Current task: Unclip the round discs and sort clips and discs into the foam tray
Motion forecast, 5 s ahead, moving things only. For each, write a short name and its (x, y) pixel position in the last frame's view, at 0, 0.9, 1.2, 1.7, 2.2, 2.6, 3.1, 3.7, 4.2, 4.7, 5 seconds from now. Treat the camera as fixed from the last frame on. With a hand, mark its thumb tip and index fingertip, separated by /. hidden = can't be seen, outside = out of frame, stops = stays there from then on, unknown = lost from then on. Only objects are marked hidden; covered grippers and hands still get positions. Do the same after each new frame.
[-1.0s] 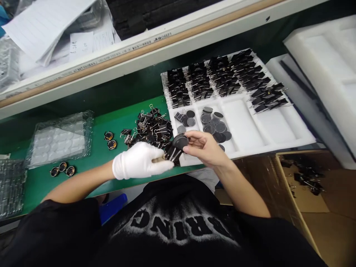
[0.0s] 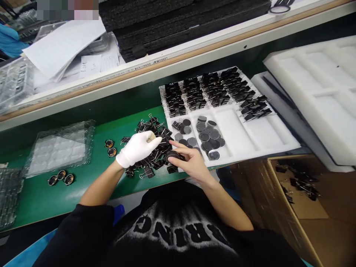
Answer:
dark round disc assembly: (174, 156) (162, 153) (159, 158) (161, 157) (171, 163) (180, 154) (180, 159) (191, 152) (231, 150) (269, 119) (268, 119)
black binder clip: hidden hidden hidden hidden hidden hidden hidden hidden (250, 153) (285, 116) (280, 116)
black binder clip: hidden (149, 141) (148, 156) (158, 146) (167, 159) (167, 159) (170, 165) (185, 155) (216, 148) (228, 140) (235, 136)
left hand: (160, 137)/(149, 145) (144, 148)/(142, 152) (145, 155)/(140, 158) (150, 150)/(146, 154) (164, 167)/(149, 166) (159, 165)/(145, 168) (164, 169)/(148, 171) (179, 152)/(170, 167) (220, 154)/(207, 154) (265, 121)/(252, 119) (260, 122)/(251, 118)
right hand: (168, 159)/(167, 153) (159, 156)/(154, 153) (158, 162)/(153, 161) (158, 161)/(157, 154) (166, 168)/(164, 164) (176, 158)/(174, 156) (176, 166)/(174, 165) (190, 156)/(181, 150) (225, 153)/(223, 146) (261, 134)/(273, 124) (259, 130)/(269, 118)

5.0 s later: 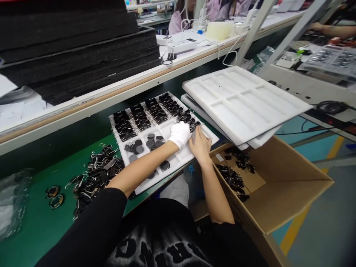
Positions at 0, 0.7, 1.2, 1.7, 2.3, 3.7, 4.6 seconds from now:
black binder clip: (177, 145) (189, 134) stops
dark grey round disc: hidden (163, 151) (153, 151) (117, 179) (109, 190) (122, 161) (134, 162)
black ring with copper centre: (57, 201) (57, 201) (57, 201) (57, 207) (102, 195) (118, 165) (130, 165)
black binder clip: hidden hidden hidden hidden hidden (115, 173) (131, 169)
left hand: (190, 131)/(186, 129) (55, 197)/(44, 200) (74, 199)/(64, 192) (58, 201)/(62, 196) (106, 194)/(112, 177) (108, 183)/(97, 194) (118, 165)/(119, 172)
right hand: (192, 137)/(197, 126) (164, 153)/(162, 147) (152, 153)/(151, 149) (117, 182)/(117, 176) (109, 194)/(105, 186) (122, 160)/(126, 163) (134, 158)/(136, 163)

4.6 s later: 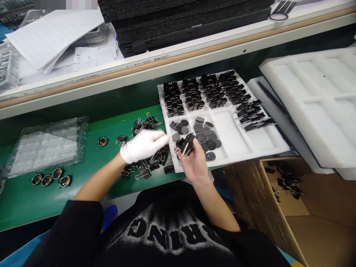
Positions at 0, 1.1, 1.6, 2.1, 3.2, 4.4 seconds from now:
dark grey round disc: (189, 140) (177, 157) (182, 155) (182, 153) (262, 130) (262, 132)
black binder clip: (184, 146) hidden (174, 151) (175, 147) (255, 133) (252, 135)
left hand: (171, 138)/(165, 145) (177, 121)/(170, 138) (169, 105)/(174, 119) unknown
right hand: (193, 136)/(188, 142) (165, 158)/(161, 151) (175, 151)/(170, 145) (175, 150)/(172, 144) (265, 133)/(259, 128) (196, 136)/(197, 132)

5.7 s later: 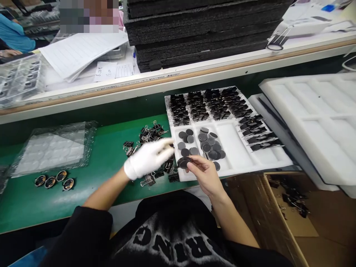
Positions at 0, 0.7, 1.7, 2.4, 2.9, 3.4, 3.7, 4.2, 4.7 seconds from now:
black ring with copper centre: (185, 163) (190, 156) (196, 152) (191, 155) (200, 153) (189, 160) (191, 169) (195, 165) (194, 168)
dark grey round disc: (184, 161) (188, 154) (195, 150) (190, 153) (199, 151) (188, 158) (190, 167) (195, 163) (193, 167)
black binder clip: hidden (179, 140) (179, 157) (183, 159) (196, 159) (200, 161) (202, 163) (206, 165) (200, 168)
black binder clip: hidden hidden hidden hidden (165, 126) (183, 148) (178, 161) (180, 164) (183, 168)
left hand: (171, 148)/(174, 139) (172, 135)/(167, 146) (173, 162)/(159, 165) (175, 163)/(163, 168) (167, 128)/(163, 128) (178, 154)/(176, 152) (176, 169)/(160, 160) (175, 168)/(157, 168) (176, 173)/(159, 172)
right hand: (186, 163)/(186, 158) (191, 154)/(189, 151) (195, 152)/(193, 150) (191, 154)/(190, 153) (199, 150)/(195, 151) (183, 160)/(180, 153) (184, 171)/(180, 166) (191, 167)/(191, 169) (187, 174)/(186, 173)

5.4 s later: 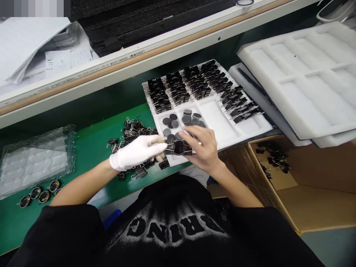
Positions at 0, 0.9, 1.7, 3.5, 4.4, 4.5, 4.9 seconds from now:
dark grey round disc: (179, 148) (210, 149) (253, 119) hidden (250, 125) stops
black binder clip: (187, 149) (217, 148) hidden hidden (257, 121) stops
black binder clip: (171, 148) (199, 151) (244, 124) hidden (242, 129) stops
dark grey round disc: hidden hidden hidden (195, 149) (177, 155) (166, 155) (149, 151)
black ring with copper centre: (55, 185) hidden hidden hidden (103, 154) (97, 153) (147, 154)
left hand: (169, 145)/(167, 151) (187, 150)/(186, 140) (161, 159)/(166, 152) (107, 169)/(96, 167) (103, 153)/(104, 153) (89, 153)/(89, 149) (141, 148)/(150, 142)
right hand: (176, 153)/(177, 135) (206, 152)/(203, 147) (253, 120)/(247, 119) (192, 155)/(194, 151) (175, 156)/(176, 151) (165, 155)/(165, 151) (151, 155)/(152, 146)

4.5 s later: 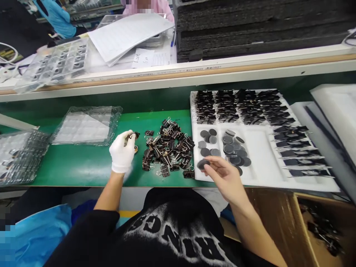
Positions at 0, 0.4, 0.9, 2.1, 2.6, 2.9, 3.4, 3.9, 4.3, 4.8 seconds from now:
dark grey round disc: (204, 164) (189, 154) (194, 165) (202, 158) (203, 158) (211, 157) (200, 155) (164, 116) (155, 116) (155, 122)
black ring with copper centre: (134, 136) (188, 156) (194, 167) (202, 160) (203, 159) (211, 159) (200, 156) (164, 117) (155, 117) (155, 123)
black binder clip: hidden hidden hidden (193, 150) (193, 148) (194, 160) (187, 146) (144, 125) stops
left hand: (132, 133)/(132, 130) (184, 148)/(190, 145) (153, 128)/(151, 134) (184, 155)/(182, 155) (192, 153)/(180, 160) (192, 167)/(184, 169) (191, 151)/(185, 149) (143, 118)/(136, 122) (143, 104)/(140, 110) (142, 110)/(139, 109)
right hand: (204, 164)/(203, 160) (191, 158)/(193, 150) (193, 164)/(192, 161) (199, 161)/(199, 156) (201, 161)/(202, 157) (210, 157)/(210, 152) (194, 160)/(192, 154) (159, 116)/(161, 114) (157, 123)/(153, 115) (154, 128)/(153, 121)

